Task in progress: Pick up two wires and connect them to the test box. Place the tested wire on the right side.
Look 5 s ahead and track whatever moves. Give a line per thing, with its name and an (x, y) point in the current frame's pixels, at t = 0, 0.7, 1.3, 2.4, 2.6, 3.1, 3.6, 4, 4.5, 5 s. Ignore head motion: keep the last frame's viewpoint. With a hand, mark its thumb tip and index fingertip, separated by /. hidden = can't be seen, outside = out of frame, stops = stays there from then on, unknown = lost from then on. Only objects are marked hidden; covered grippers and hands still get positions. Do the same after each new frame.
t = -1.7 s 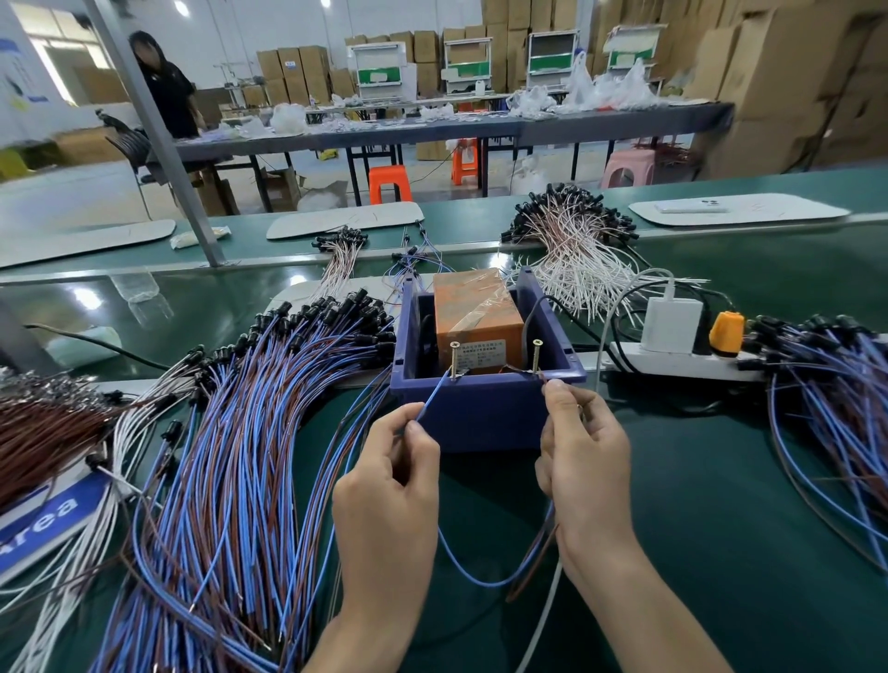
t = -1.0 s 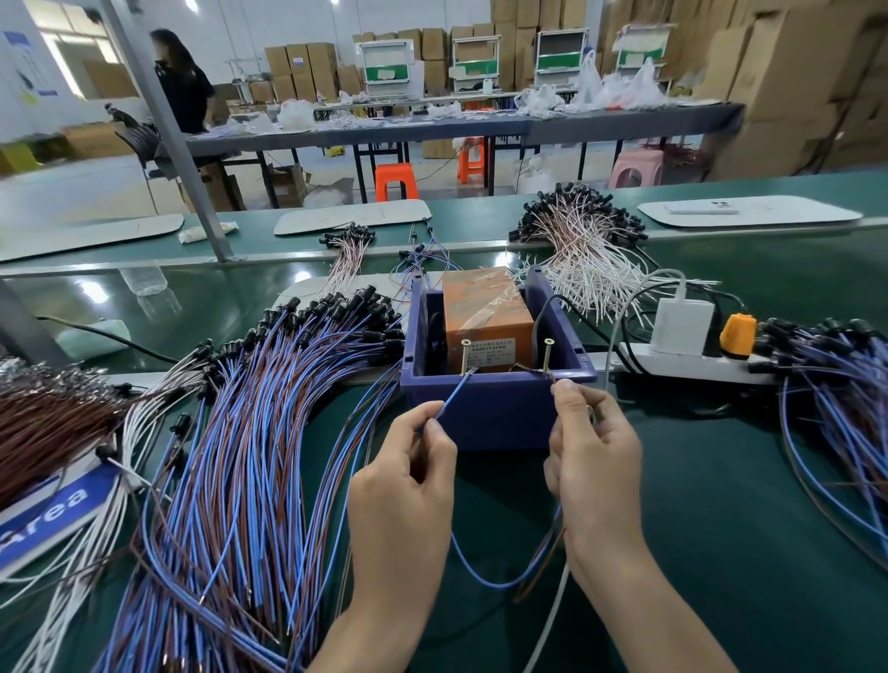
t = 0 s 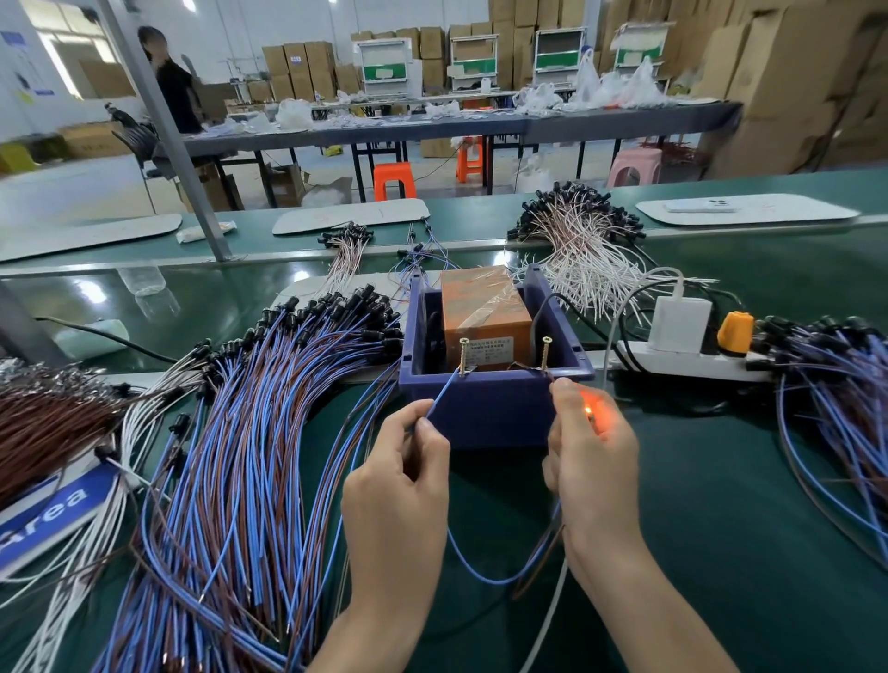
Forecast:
blue and brown wire with indicator lamp: (502, 581) (599, 553) outside outside outside hidden hidden hidden hidden hidden
blue and brown wire with indicator lamp: hidden hidden hidden hidden hidden hidden hidden hidden (225, 295) (274, 486)
left hand: (425, 425)/(439, 411) (584, 405)/(599, 425) outside outside outside (746, 453)/(724, 483) (307, 379)/(306, 406) (275, 339)/(269, 370) (230, 297)/(238, 328) (458, 134)/(459, 160)
right hand: (561, 379)/(549, 409) (629, 386)/(573, 395) outside outside outside (780, 428)/(757, 400) (520, 470)/(498, 467) (538, 455)/(522, 457) (552, 451)/(531, 455) (658, 348)/(603, 315)

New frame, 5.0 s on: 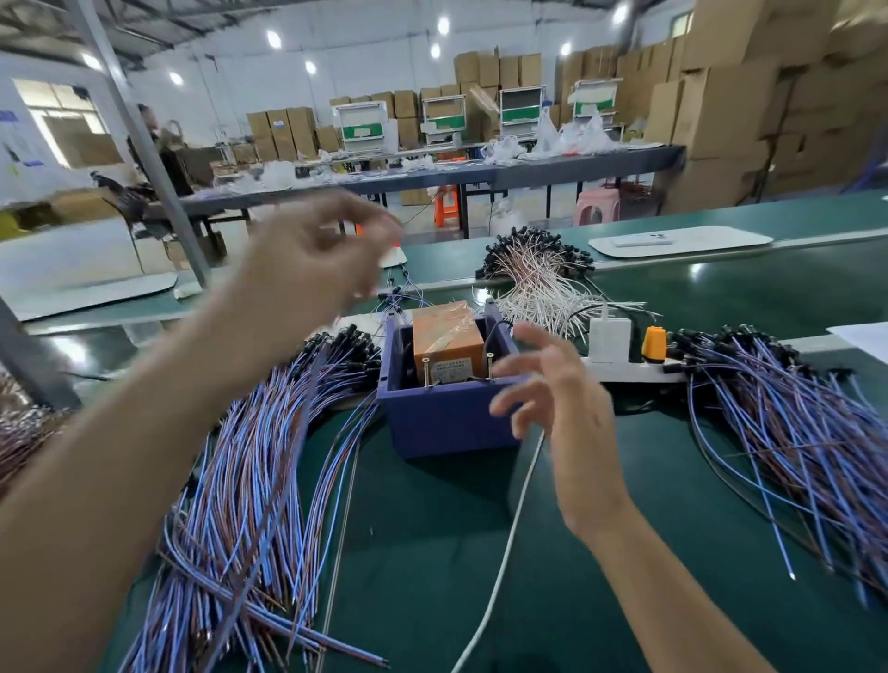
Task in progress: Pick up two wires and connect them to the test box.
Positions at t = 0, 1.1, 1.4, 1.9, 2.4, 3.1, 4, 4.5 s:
blue and brown wire with indicator lamp: (289, 451) (497, 582) (520, 576) (505, 534) (492, 542) stops
left hand: (395, 225)/(400, 237) (481, 450)/(505, 476) (468, 452)/(489, 444) (403, 428)/(407, 396) (408, 427)/(414, 400) (403, 428)/(406, 400) (391, 428)/(395, 398) (394, 429)/(401, 402)
right hand: (544, 349)/(510, 330) (510, 408)/(481, 407) (530, 405)/(517, 440) (518, 376)/(512, 371) (509, 387)/(507, 371) (499, 395)/(502, 399) (500, 393)/(499, 393) (499, 396)/(508, 385)

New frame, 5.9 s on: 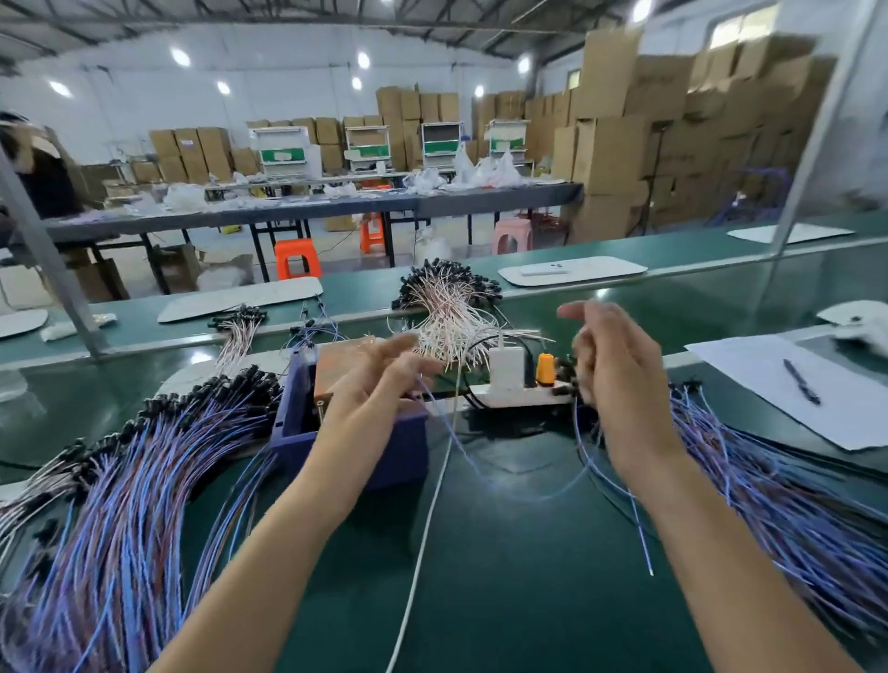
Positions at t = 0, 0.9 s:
blue and brown wire with indicator lamp: (534, 498) (705, 319)
left hand: (409, 356)/(415, 338) (710, 255)/(724, 294)
right hand: (590, 304)/(557, 315) (727, 264)/(702, 258)

